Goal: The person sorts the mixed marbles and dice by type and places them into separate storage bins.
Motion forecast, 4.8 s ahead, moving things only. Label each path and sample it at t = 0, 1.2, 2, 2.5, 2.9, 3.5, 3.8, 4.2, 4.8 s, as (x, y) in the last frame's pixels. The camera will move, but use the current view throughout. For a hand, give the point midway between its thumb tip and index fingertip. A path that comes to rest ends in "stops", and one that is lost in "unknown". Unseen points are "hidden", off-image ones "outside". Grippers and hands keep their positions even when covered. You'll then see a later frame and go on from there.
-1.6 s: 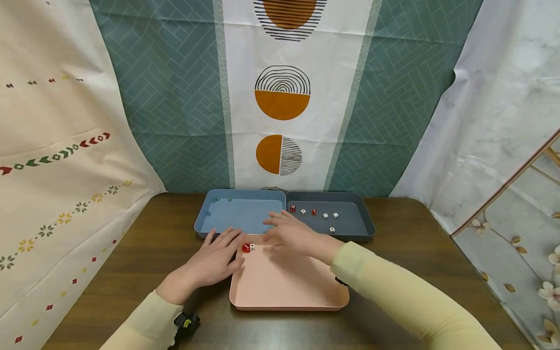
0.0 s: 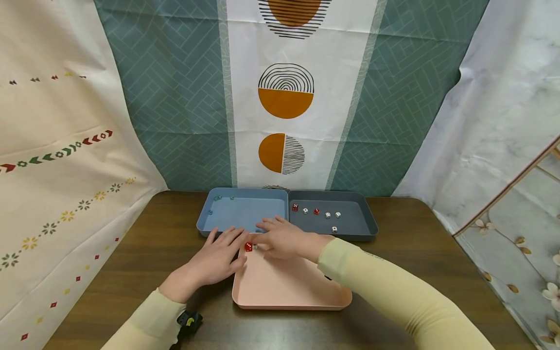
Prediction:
white die: (255, 246) (261, 247) (276, 237) (286, 232) (292, 228) (301, 220) (304, 218) (308, 214) (312, 213)
right hand: (254, 249) (260, 251) (275, 239) (285, 236) (292, 232) (300, 224) (303, 221) (306, 218) (311, 218)

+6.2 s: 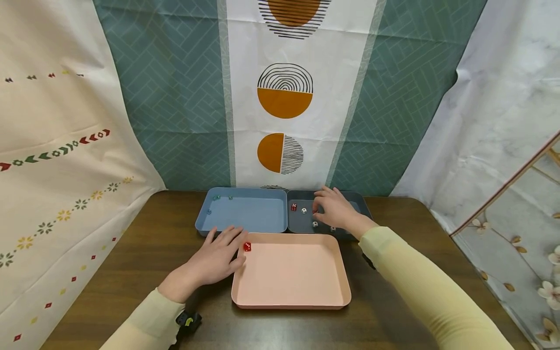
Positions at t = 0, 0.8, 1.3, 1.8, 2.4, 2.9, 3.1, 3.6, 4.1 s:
right hand: (313, 216) (305, 210) (297, 211) (289, 217) (283, 222) (277, 228) (274, 231) (268, 234) (264, 236)

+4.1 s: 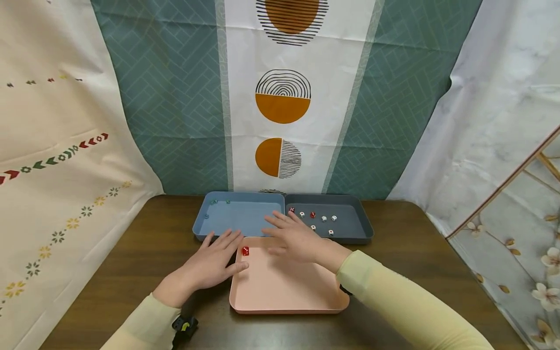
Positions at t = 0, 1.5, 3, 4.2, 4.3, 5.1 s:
right hand: (263, 242) (257, 251) (246, 254) stops

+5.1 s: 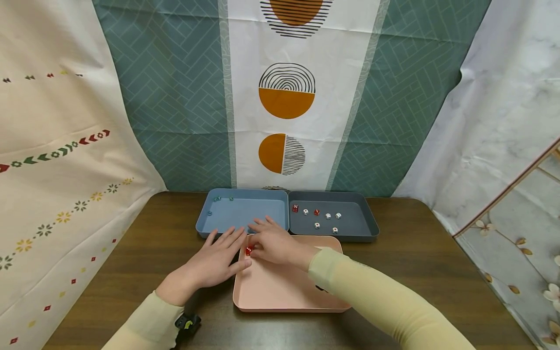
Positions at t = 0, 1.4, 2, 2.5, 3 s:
red die: (248, 251) (284, 227) (308, 216) (319, 211) (322, 213)
right hand: (246, 253) (283, 230) (308, 218) (318, 214) (321, 214)

